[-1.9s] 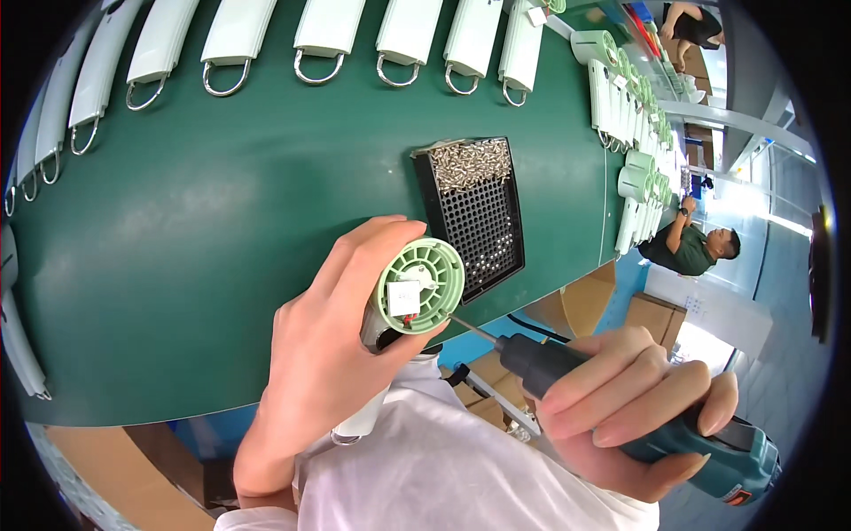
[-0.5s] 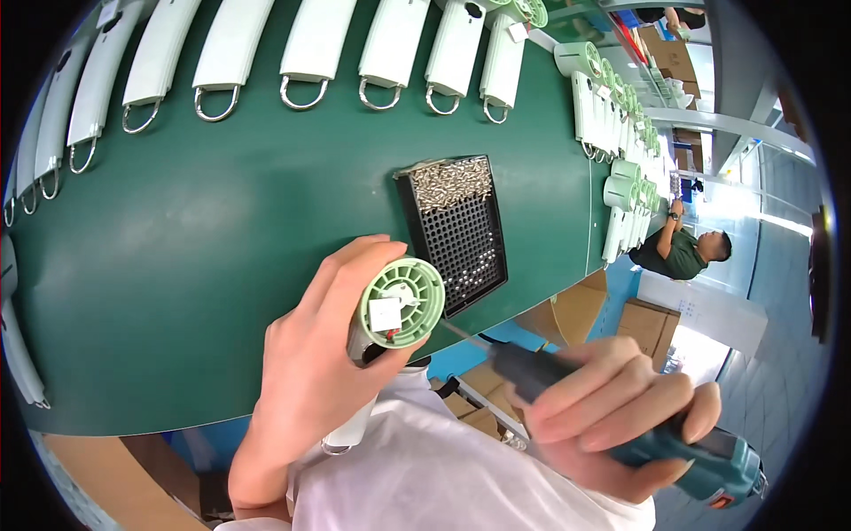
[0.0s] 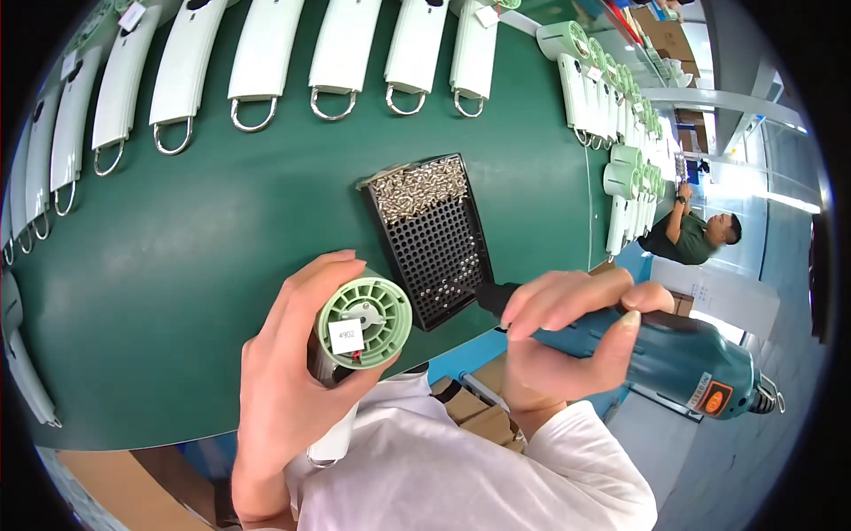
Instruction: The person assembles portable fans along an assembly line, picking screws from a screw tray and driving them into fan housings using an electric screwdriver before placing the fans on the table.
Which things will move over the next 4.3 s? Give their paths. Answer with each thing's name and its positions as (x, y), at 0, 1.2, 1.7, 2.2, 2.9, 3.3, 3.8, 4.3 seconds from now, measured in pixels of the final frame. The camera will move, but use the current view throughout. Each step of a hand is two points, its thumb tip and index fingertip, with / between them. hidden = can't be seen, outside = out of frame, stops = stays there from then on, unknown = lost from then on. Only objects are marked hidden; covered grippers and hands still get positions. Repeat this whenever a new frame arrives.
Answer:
teal electric screwdriver: (632, 345) (579, 489) (518, 493) (461, 507) outside (696, 390) (665, 308) (661, 280)
pale green handheld fan: (346, 374) (351, 371) (350, 372) (354, 370) (343, 378) (300, 355) (249, 334) (219, 300)
left hand: (375, 354)/(351, 271) (386, 358)/(367, 273) (377, 359)/(367, 272) (384, 361)/(364, 267) (368, 356)/(353, 270) (339, 334)/(288, 243) (276, 345)/(221, 317) (265, 318)/(260, 281)
right hand: (635, 330)/(636, 289) outside/(697, 518) outside/(627, 514) outside/(512, 494) (417, 517)/(467, 507) (697, 393)/(688, 336) (668, 283)/(662, 253) (645, 243)/(643, 212)

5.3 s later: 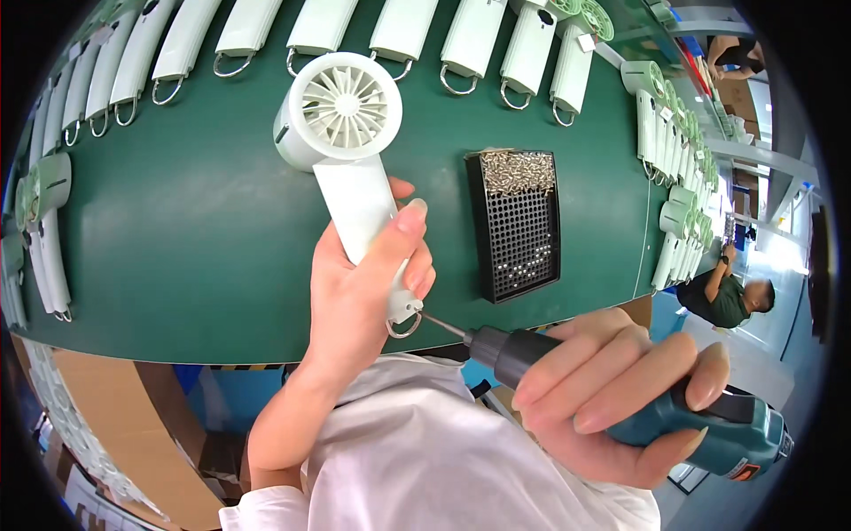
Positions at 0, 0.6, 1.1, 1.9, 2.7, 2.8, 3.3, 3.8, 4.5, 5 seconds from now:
teal electric screwdriver: (632, 398) (613, 395) (650, 393) (688, 273) (672, 272) (673, 273) (666, 282) (670, 270) (677, 269) (686, 257)
pale green handheld fan: (359, 199) (357, 198) (344, 196) (261, 178) (595, 71) (627, 82) (589, 69) (615, 87) stops
left hand: (411, 208)/(407, 189) (415, 210)/(410, 191) (395, 203)/(400, 189) (293, 213)/(231, 181) (588, 116)/(556, 51) (613, 116)/(598, 66) (595, 99)/(593, 44) unknown
right hand: (692, 459)/(702, 387) (656, 449)/(661, 365) (712, 443)/(726, 370) (677, 233)/(675, 229) (656, 232)/(662, 229) (662, 233)/(665, 228) (661, 244)/(661, 238) (662, 235)/(663, 232) (662, 231)/(662, 226) (675, 225)/(673, 218)

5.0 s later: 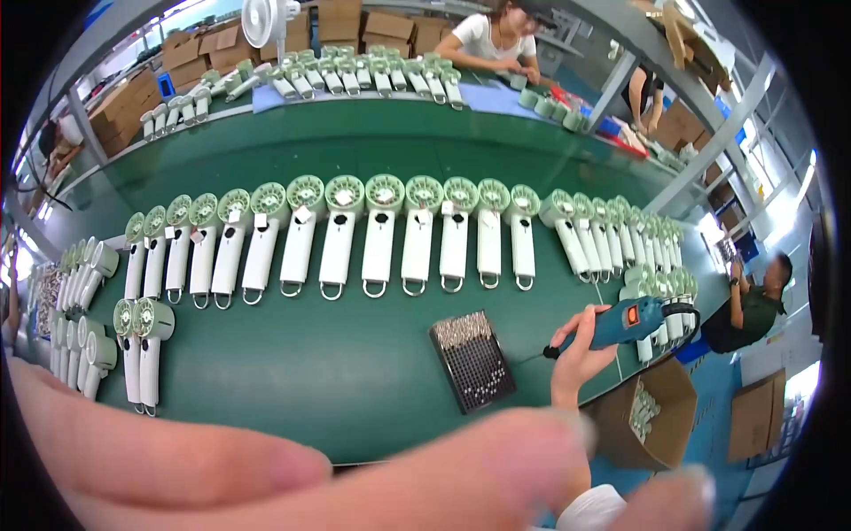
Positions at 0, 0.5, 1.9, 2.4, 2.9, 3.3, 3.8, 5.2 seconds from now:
teal electric screwdriver: (614, 325) hidden (612, 294) (594, 316) (629, 302) (616, 296) (601, 290) (610, 313)
pale green handheld fan: (150, 354) (150, 354) (150, 354) (150, 354) (150, 354) (150, 354) (150, 354) (341, 300)
right hand: (590, 310)/(592, 306) (584, 315)/(587, 313) (589, 281)/(590, 278) (567, 296)/(573, 294) (589, 288)/(592, 282) (590, 279)/(593, 275) (580, 275)/(578, 279) (587, 292)/(590, 289)

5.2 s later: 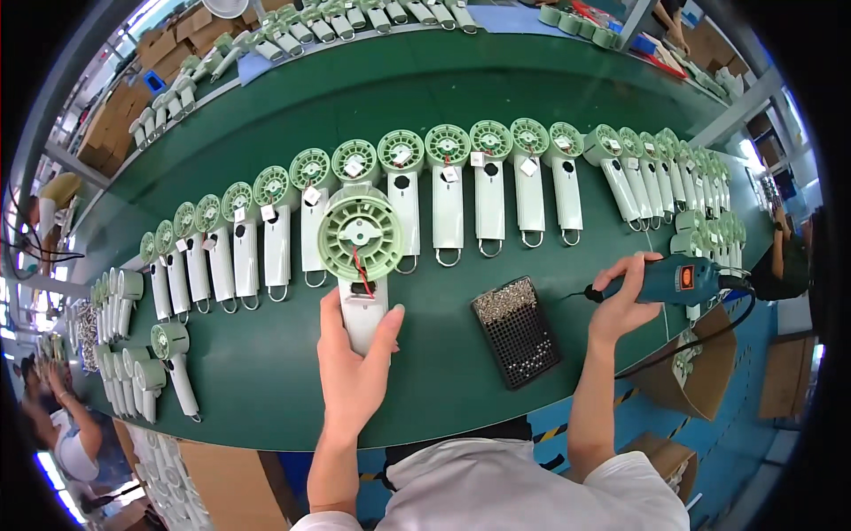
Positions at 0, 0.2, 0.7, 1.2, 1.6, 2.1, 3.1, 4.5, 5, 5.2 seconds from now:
teal electric screwdriver: (661, 281) (666, 281) (666, 279) (665, 290) (687, 413) (675, 447) (674, 453) (673, 393) stops
pale green handheld fan: (363, 295) (376, 303) (308, 273) (388, 256) (581, 260) (631, 279) (672, 274) stops
pale green handheld fan: (178, 369) (178, 369) (178, 369) (178, 369) (178, 369) (178, 369) (178, 369) (180, 369) (150, 399) (145, 466)
left hand: (395, 312)/(364, 291) (405, 320)/(371, 295) (287, 292)/(343, 267) (343, 260)/(430, 247) (580, 266)/(577, 276) (647, 286)/(617, 263) (673, 281)/(671, 259) (182, 332)/(146, 315) (127, 387)/(107, 333) (98, 459)/(86, 351)
right hand: (637, 256)/(640, 249) (641, 254)/(644, 248) (641, 253)/(641, 250) (642, 266)/(646, 259) (682, 384)/(683, 377) (672, 422)/(674, 418) (672, 430)/(673, 428) (662, 372)/(662, 356) unknown

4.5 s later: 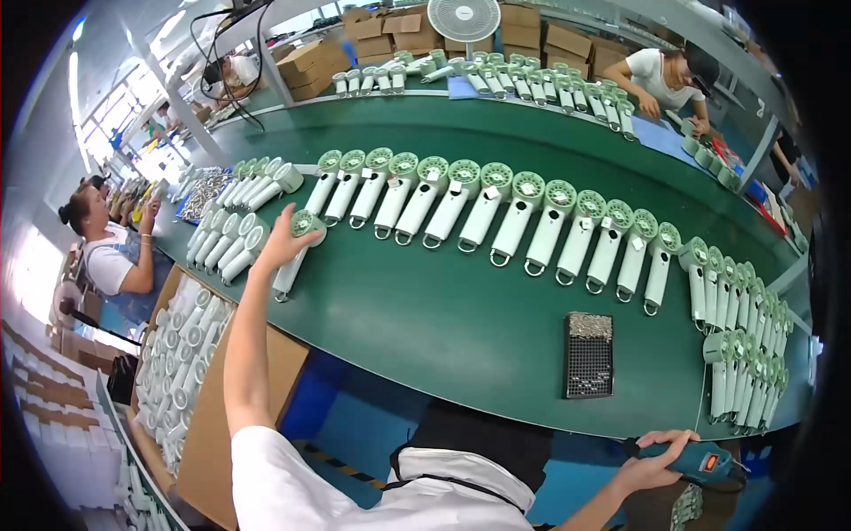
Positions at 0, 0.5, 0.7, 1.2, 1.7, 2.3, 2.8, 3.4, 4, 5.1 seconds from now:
teal electric screwdriver: (689, 458) (686, 458) (685, 458) (680, 474) outside (662, 527) (669, 517) (698, 390) (688, 349) (703, 344)
pale green handheld fan: (295, 255) (295, 228) (279, 239) (577, 251) (687, 373) (703, 372) (707, 370) hidden hidden hidden
left hand: (318, 232)/(293, 202) (280, 209)/(284, 172) (230, 207)/(290, 152) (547, 184)/(551, 164) (708, 348)/(692, 305) (704, 353)/(698, 307) (701, 328)/(694, 298) (444, 260)/(436, 262) (238, 279)/(233, 255) (235, 277)/(232, 248)

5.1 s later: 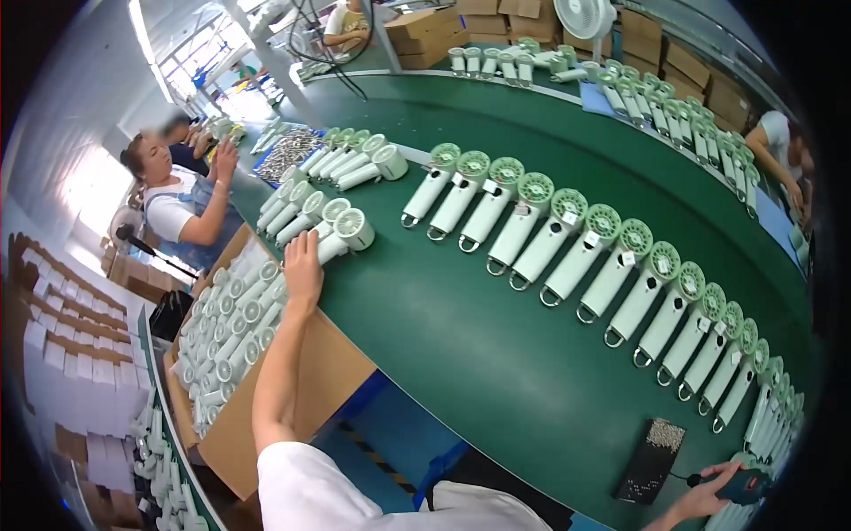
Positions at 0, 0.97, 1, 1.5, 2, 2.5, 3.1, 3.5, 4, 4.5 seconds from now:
teal electric screwdriver: (735, 485) (721, 515) (720, 517) (717, 518) (719, 513) (728, 503) (729, 504) (710, 515) (714, 501) (709, 506)
pale green handheld fan: (332, 244) (528, 380) (528, 379) (513, 361) (487, 346) (484, 335) stops
pale green handheld fan: (320, 228) (550, 406) (550, 404) (539, 387) (539, 387) (539, 387) (555, 452) (562, 490) (563, 491) (563, 498)
left hand: (311, 260)/(314, 229) (534, 421)/(533, 408) (533, 419)/(532, 407) (513, 376)/(509, 386) (485, 370)/(469, 334) (480, 355)/(473, 324) (591, 454)/(615, 403) (594, 485)/(624, 441) (600, 485)/(624, 439) (589, 491)/(621, 450)
right hand: (738, 463)/(738, 461) (733, 493)/(729, 492) (732, 495)/(728, 493) (730, 498)/(729, 494) (732, 494)/(730, 490) (740, 487)/(739, 481) (743, 495)/(747, 476) (724, 506)/(735, 492) (727, 491)/(731, 473) (730, 494)/(733, 478)

